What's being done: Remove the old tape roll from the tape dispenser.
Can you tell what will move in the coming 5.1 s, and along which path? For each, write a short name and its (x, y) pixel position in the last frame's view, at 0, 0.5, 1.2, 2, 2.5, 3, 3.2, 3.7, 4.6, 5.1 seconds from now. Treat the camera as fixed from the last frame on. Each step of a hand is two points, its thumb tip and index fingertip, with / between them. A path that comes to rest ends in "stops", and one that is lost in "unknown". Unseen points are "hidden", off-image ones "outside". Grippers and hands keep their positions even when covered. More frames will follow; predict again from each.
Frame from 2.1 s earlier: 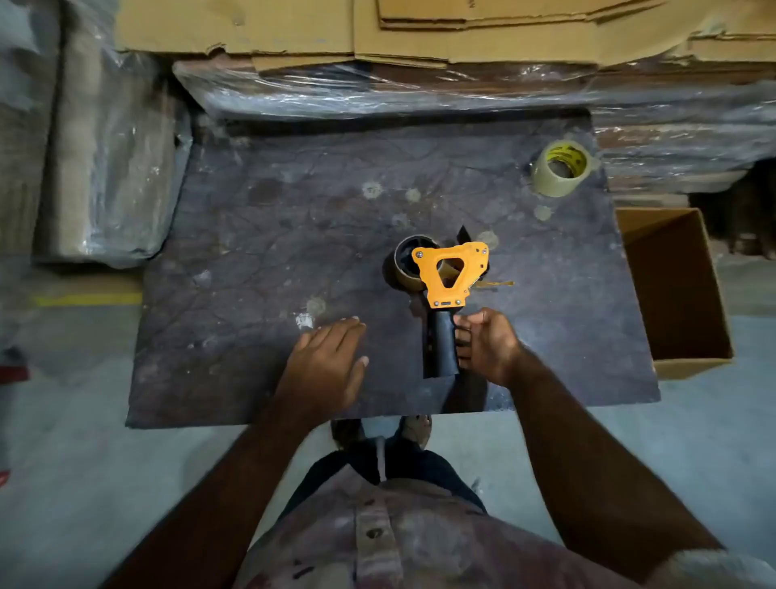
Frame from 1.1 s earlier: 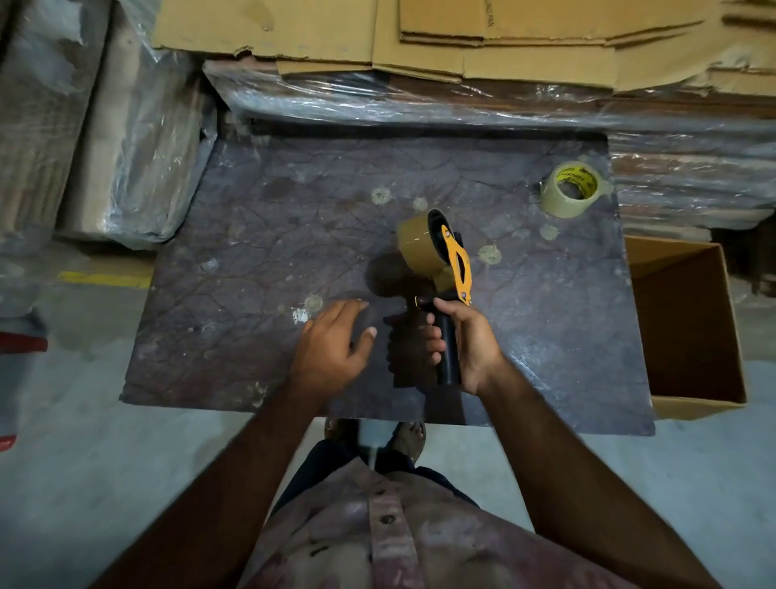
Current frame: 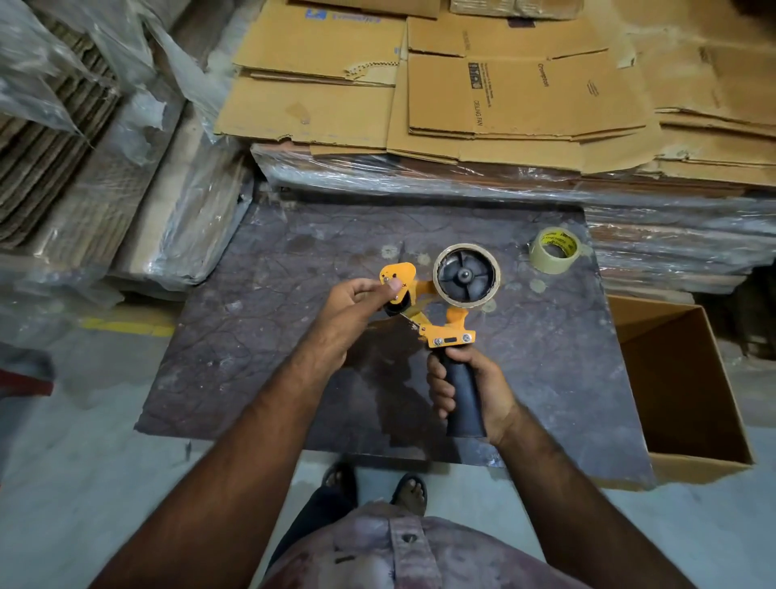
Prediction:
orange tape dispenser with black handle: (446, 332) (439, 330) (455, 337) (454, 348) (454, 330) (454, 317) (457, 316) (435, 316) (426, 346) (445, 360)
brown tape roll: (466, 276) (459, 291) (467, 295) (459, 302) (470, 293) (478, 277) (483, 276) (442, 267) (443, 306) (464, 324)
left hand: (403, 281)/(397, 293) (415, 311)/(378, 268) (395, 301)/(389, 302) (395, 309)/(387, 295) (399, 297)/(391, 283) (432, 317)/(406, 317) (438, 319)/(418, 318) (450, 287)/(438, 245) (412, 317)/(453, 278) (351, 341)/(382, 316)
right hand: (441, 353)/(437, 375) (431, 352)/(427, 366) (449, 360)/(445, 376) (453, 376)/(451, 392) (448, 355)/(447, 372) (444, 340)/(443, 358) (448, 339)/(446, 358) (414, 342)/(415, 360) (420, 362)/(413, 375) (434, 375)/(432, 386)

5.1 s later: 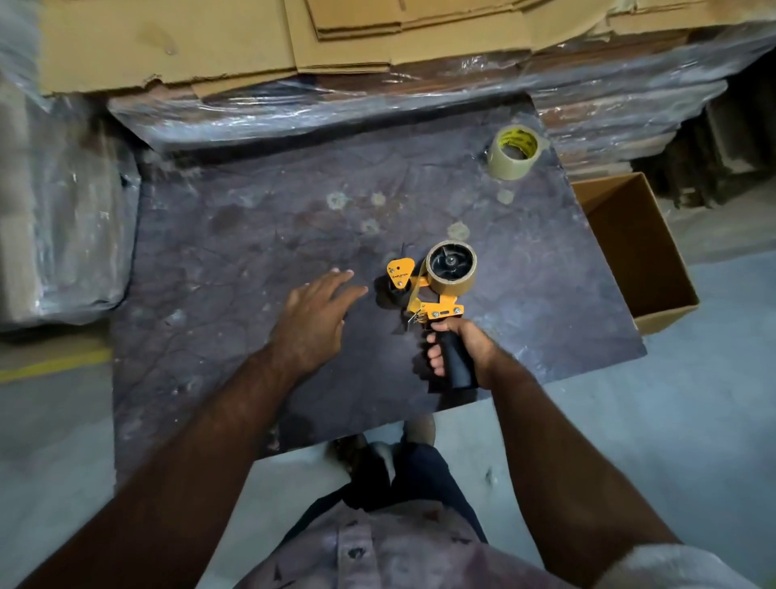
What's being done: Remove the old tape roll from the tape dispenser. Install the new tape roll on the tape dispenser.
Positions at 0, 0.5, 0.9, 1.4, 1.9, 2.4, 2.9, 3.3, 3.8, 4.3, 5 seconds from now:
brown tape roll: (450, 267) (454, 269) (454, 271) (456, 269) (458, 269) (467, 244) (449, 177) (423, 175) stops
clear tape roll with yellow core: (514, 152) (514, 152) (514, 152) (514, 152) (514, 152) (514, 152) (514, 152) (514, 152) (519, 148) (508, 198) (420, 257)
left hand: (333, 323)/(359, 285) (413, 300)/(428, 253) (437, 258)/(427, 262) (446, 260)/(426, 259) (444, 255)/(427, 243) (476, 285)/(447, 210) (439, 228)/(401, 156) (420, 245)/(395, 192) (490, 218)/(478, 171) (474, 241)/(460, 194) (397, 261)/(393, 241)
right hand: (432, 330)/(434, 343) (452, 307)/(485, 251) (465, 271)/(472, 263) (468, 272)/(476, 265) (470, 269)/(483, 263) (487, 254)/(484, 216) (454, 207)/(460, 135) (428, 196)/(439, 144) (509, 179)/(519, 142) (517, 216)/(503, 199) (431, 290)/(426, 261)

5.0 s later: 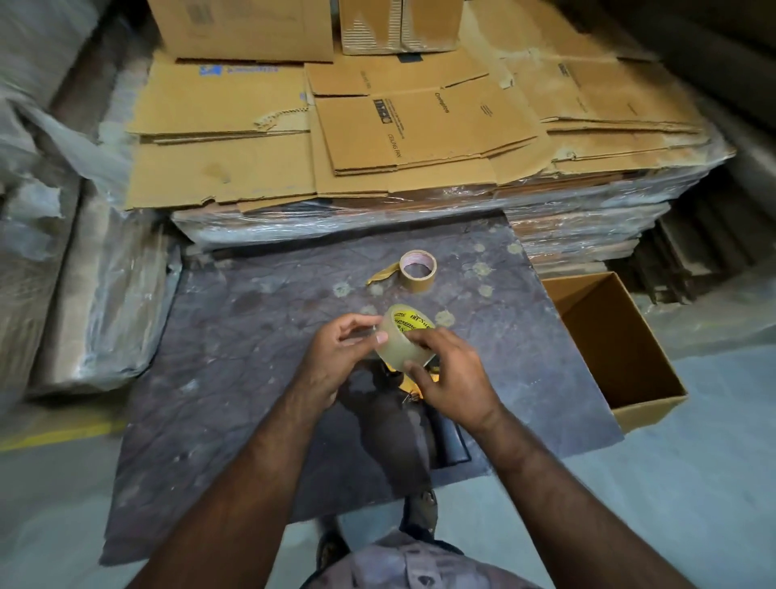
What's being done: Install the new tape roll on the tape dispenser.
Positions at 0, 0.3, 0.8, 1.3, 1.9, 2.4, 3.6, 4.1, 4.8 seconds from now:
clear tape roll with yellow core: (404, 336) (387, 359) (394, 378) (418, 388) (447, 343) (435, 342) stops
left hand: (384, 339)/(381, 322) (370, 342)/(369, 337) (355, 353)/(357, 351) (364, 381)/(377, 360) (437, 370)/(422, 326) (436, 366)/(409, 324) (434, 367)/(422, 316) (439, 372)/(424, 320) (439, 360)/(420, 318)
right hand: (410, 364)/(408, 339) (390, 373)/(389, 364) (393, 376)/(396, 378) (406, 392)/(428, 389) (446, 376)/(444, 358) (442, 369)/(436, 340) (453, 369)/(448, 314) (451, 371)/(447, 315) (444, 360)/(444, 310)

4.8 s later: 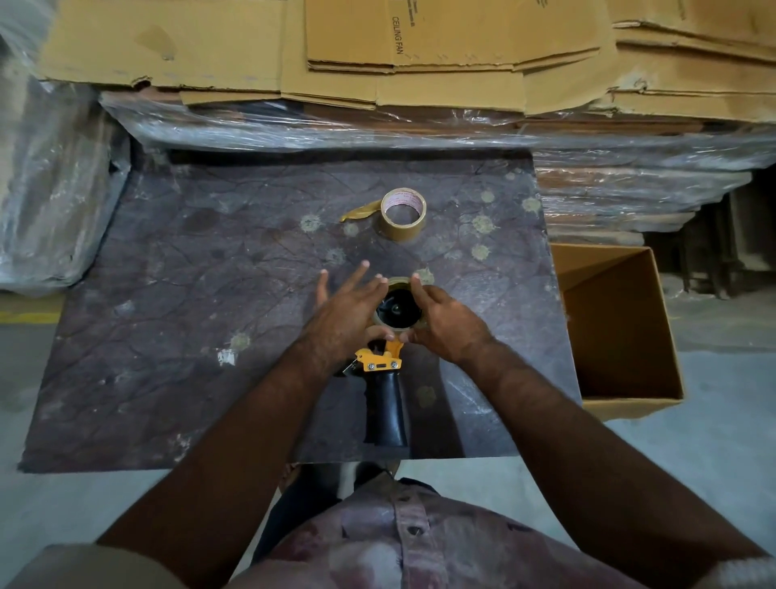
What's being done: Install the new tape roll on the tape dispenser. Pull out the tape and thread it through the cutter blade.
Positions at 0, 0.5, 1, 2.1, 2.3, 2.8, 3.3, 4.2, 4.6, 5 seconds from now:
orange tape dispenser with black handle: (381, 359) (381, 359) (381, 359) (374, 360) (373, 356) (370, 332) (338, 318) (374, 330) (397, 337) (431, 340)
clear tape roll with yellow core: (398, 305) (407, 312) (402, 312) (392, 320) (392, 321) (387, 306) (333, 280) (396, 306) (425, 311) (461, 317)
left hand: (395, 332)/(385, 277) (392, 336)/(387, 292) (388, 337)/(386, 292) (307, 374)/(337, 323) (291, 382)/(314, 331) (265, 353)/(290, 294) (309, 304)/(304, 243) (339, 309)/(330, 311) (364, 328)/(344, 326) (391, 332)/(383, 334)
right hand: (399, 333)/(416, 273) (407, 330)/(425, 289) (400, 331)/(421, 289) (384, 376)/(355, 384) (373, 382)/(359, 391) (342, 368)/(340, 381) (280, 374)/(280, 386) (336, 395)/(332, 425) (369, 399)/(371, 424) (410, 400)/(414, 424)

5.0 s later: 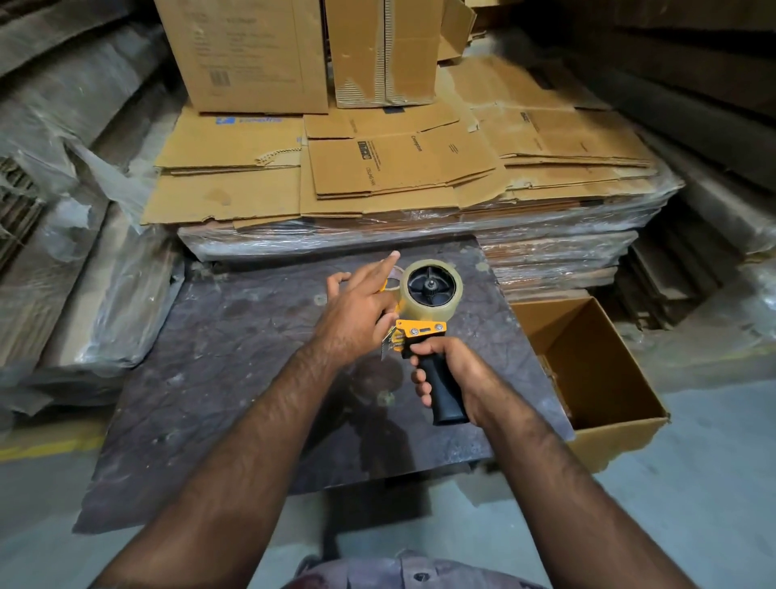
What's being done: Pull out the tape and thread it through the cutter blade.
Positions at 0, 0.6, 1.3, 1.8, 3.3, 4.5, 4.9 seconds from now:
orange tape dispenser with black handle: (420, 329) (427, 312) (438, 304) (436, 306) (424, 298) (419, 310) (429, 307)
clear tape roll with yellow core: (430, 290) (437, 275) (450, 271) (446, 271) (429, 268) (426, 269) (380, 307)
left hand: (392, 318)/(387, 319) (366, 312)/(366, 310) (368, 308)/(374, 309) (341, 283)/(352, 280) (400, 320)/(373, 256) (351, 286)/(356, 271) (337, 276)/(350, 295)
right hand: (410, 354)/(415, 366) (423, 339)/(430, 349) (426, 334)/(434, 338) (428, 336)/(442, 341) (413, 327)/(428, 333) (412, 339)/(420, 351) (432, 347)/(447, 328)

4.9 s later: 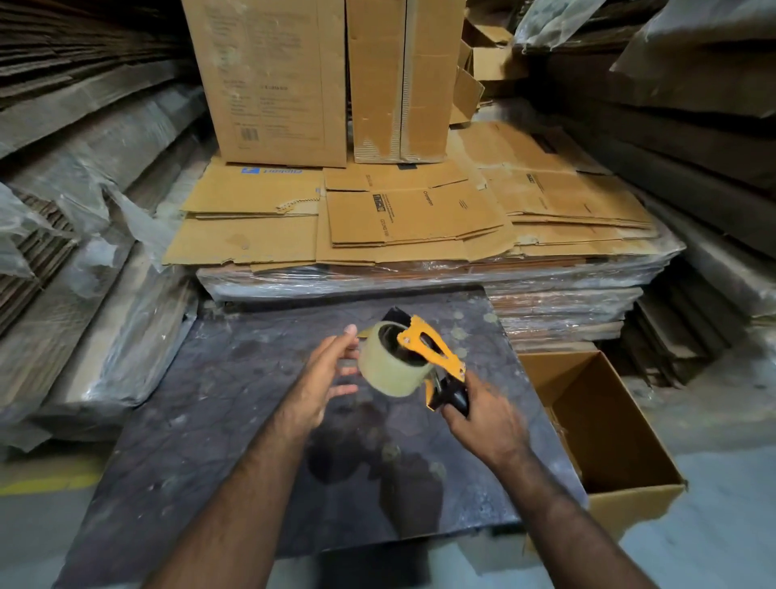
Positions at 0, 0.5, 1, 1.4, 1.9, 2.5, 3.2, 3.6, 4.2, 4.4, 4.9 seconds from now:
orange tape dispenser with black handle: (441, 362) (407, 392) (377, 401) (375, 405) (350, 406) (340, 404) (485, 478) (558, 519) (530, 549) (536, 551) (536, 540)
clear tape roll with yellow core: (393, 359) (361, 406) (331, 418) (380, 355) (374, 359) (363, 362) (507, 416) (574, 458) (524, 510) (529, 509) (532, 495)
left hand: (353, 329)/(364, 347) (375, 378)/(372, 384) (343, 391)/(339, 396) (292, 364)/(315, 397) (317, 407)/(317, 386) (329, 426)/(318, 417) (421, 450)/(434, 450) (492, 455)/(499, 445) (497, 428)/(496, 425) (495, 446)/(493, 440) (504, 439)/(502, 427)
right hand: (444, 403)/(459, 385) (423, 424)/(440, 405) (399, 433)/(413, 416) (374, 440)/(370, 448) (343, 442)/(337, 450) (340, 436)/(331, 444) (481, 526)/(477, 541) (550, 544)/(561, 565) (541, 570)/outside (539, 573)/outside (542, 565)/(553, 583)

